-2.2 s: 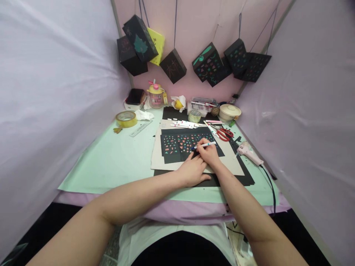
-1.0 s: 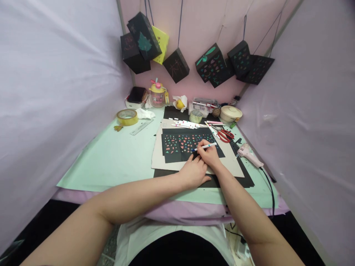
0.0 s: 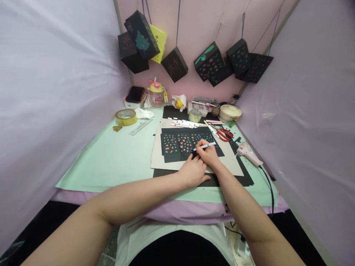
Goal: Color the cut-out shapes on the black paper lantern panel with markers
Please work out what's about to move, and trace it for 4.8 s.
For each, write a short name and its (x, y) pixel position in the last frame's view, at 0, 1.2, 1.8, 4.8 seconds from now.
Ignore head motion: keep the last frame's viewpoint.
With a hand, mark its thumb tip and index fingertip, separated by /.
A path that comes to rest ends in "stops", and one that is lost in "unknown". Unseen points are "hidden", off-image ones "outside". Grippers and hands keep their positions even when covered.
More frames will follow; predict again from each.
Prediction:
left hand: (211, 178)/(207, 162) (211, 178)/(206, 163) (211, 178)/(207, 163) (188, 149)/(189, 142)

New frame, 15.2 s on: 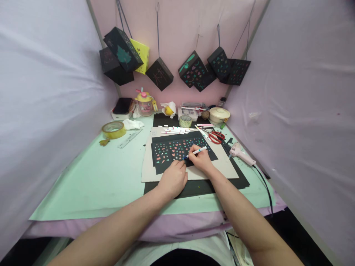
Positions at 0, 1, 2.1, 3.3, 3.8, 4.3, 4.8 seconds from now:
white marker with blue tip: (196, 152) (204, 148) (198, 148) (191, 150) stops
left hand: (187, 171)/(187, 170) (183, 166)/(187, 163) (170, 165)/(163, 146) unknown
right hand: (190, 154)/(192, 157) (197, 145)/(196, 148) (190, 148)/(188, 150) (185, 154)/(185, 156) stops

